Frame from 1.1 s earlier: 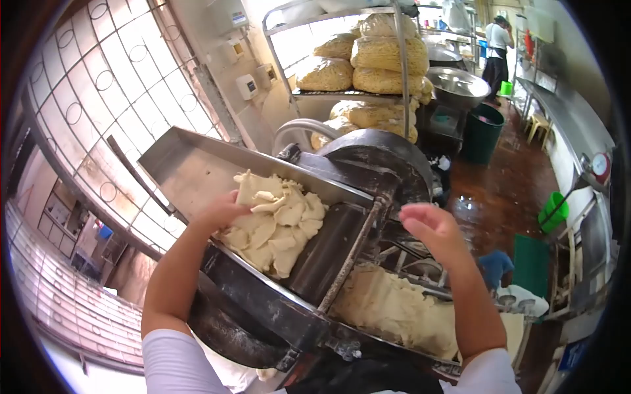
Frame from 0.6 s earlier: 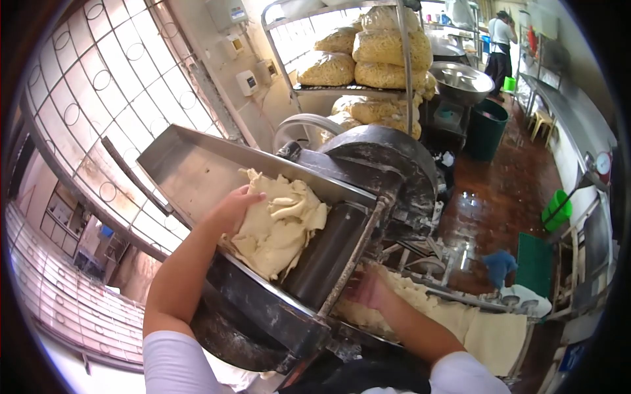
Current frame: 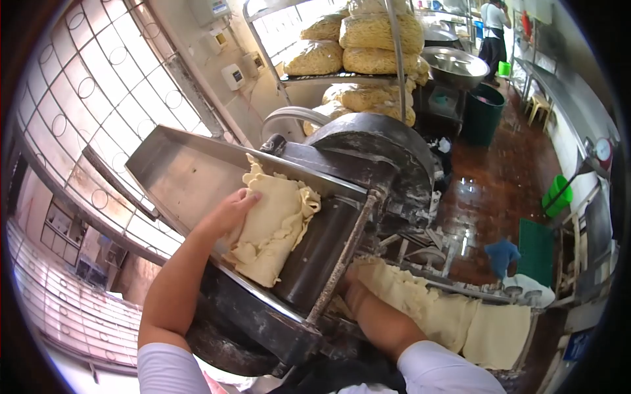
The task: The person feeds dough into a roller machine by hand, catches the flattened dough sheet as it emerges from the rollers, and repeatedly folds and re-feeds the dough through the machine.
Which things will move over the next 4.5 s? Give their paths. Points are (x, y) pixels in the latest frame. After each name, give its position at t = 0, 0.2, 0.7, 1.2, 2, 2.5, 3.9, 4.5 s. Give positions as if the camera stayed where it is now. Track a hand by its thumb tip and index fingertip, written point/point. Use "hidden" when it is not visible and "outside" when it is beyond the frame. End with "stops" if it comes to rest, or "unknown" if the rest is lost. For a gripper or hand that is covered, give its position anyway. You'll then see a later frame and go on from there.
pale yellow dough batch: (273, 225) (272, 225) (365, 284) (384, 295) (425, 299) (430, 308) (433, 326) (428, 289)
left hand: (260, 194)/(257, 195) (254, 174)/(244, 170) (261, 184)/(257, 190) (402, 392)/(402, 383) (336, 283)/(343, 278) (359, 274)/(366, 268) (443, 285)/(449, 279) (435, 258)/(444, 219)
right hand: (329, 251)/(313, 253) (341, 261)/(330, 262) (383, 284)/(378, 283) (433, 296)/(426, 292) (514, 311)/(506, 296) (503, 304)/(495, 294) (462, 274)/(441, 276) (546, 272)/(537, 269)

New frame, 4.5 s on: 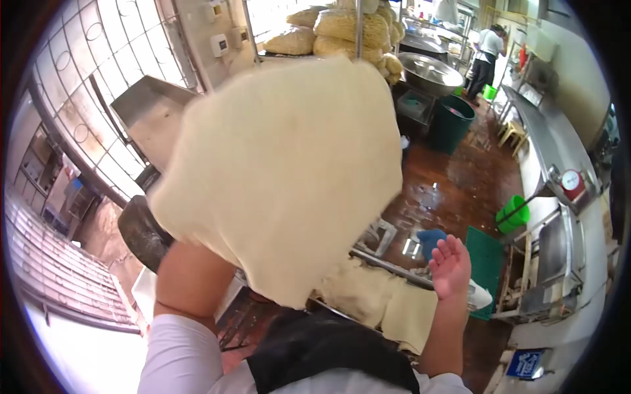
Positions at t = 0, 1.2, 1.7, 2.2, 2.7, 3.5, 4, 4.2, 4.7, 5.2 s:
pale yellow dough batch: (286, 172) (195, 147) (203, 165) (208, 162) (274, 224) (302, 241) (328, 251) (336, 254) (333, 261) (352, 270)
left hand: (283, 138)/(305, 126) (173, 111)/(178, 109) (163, 119)/(162, 124) (174, 122)/(165, 126) (179, 108)/(188, 103) (284, 275)/(288, 274) (263, 236)/(273, 236) (263, 235)/(273, 235) (272, 235)/(279, 237) (356, 260)/(342, 235)
right hand: (459, 242)/(450, 238) (353, 215)/(346, 216) (274, 202)/(260, 206) (262, 196)/(252, 198) (282, 211)/(280, 213) (350, 248)/(349, 245) (398, 270)/(400, 266) (413, 274)/(415, 269) (410, 278)/(409, 274) (384, 256)/(370, 260)

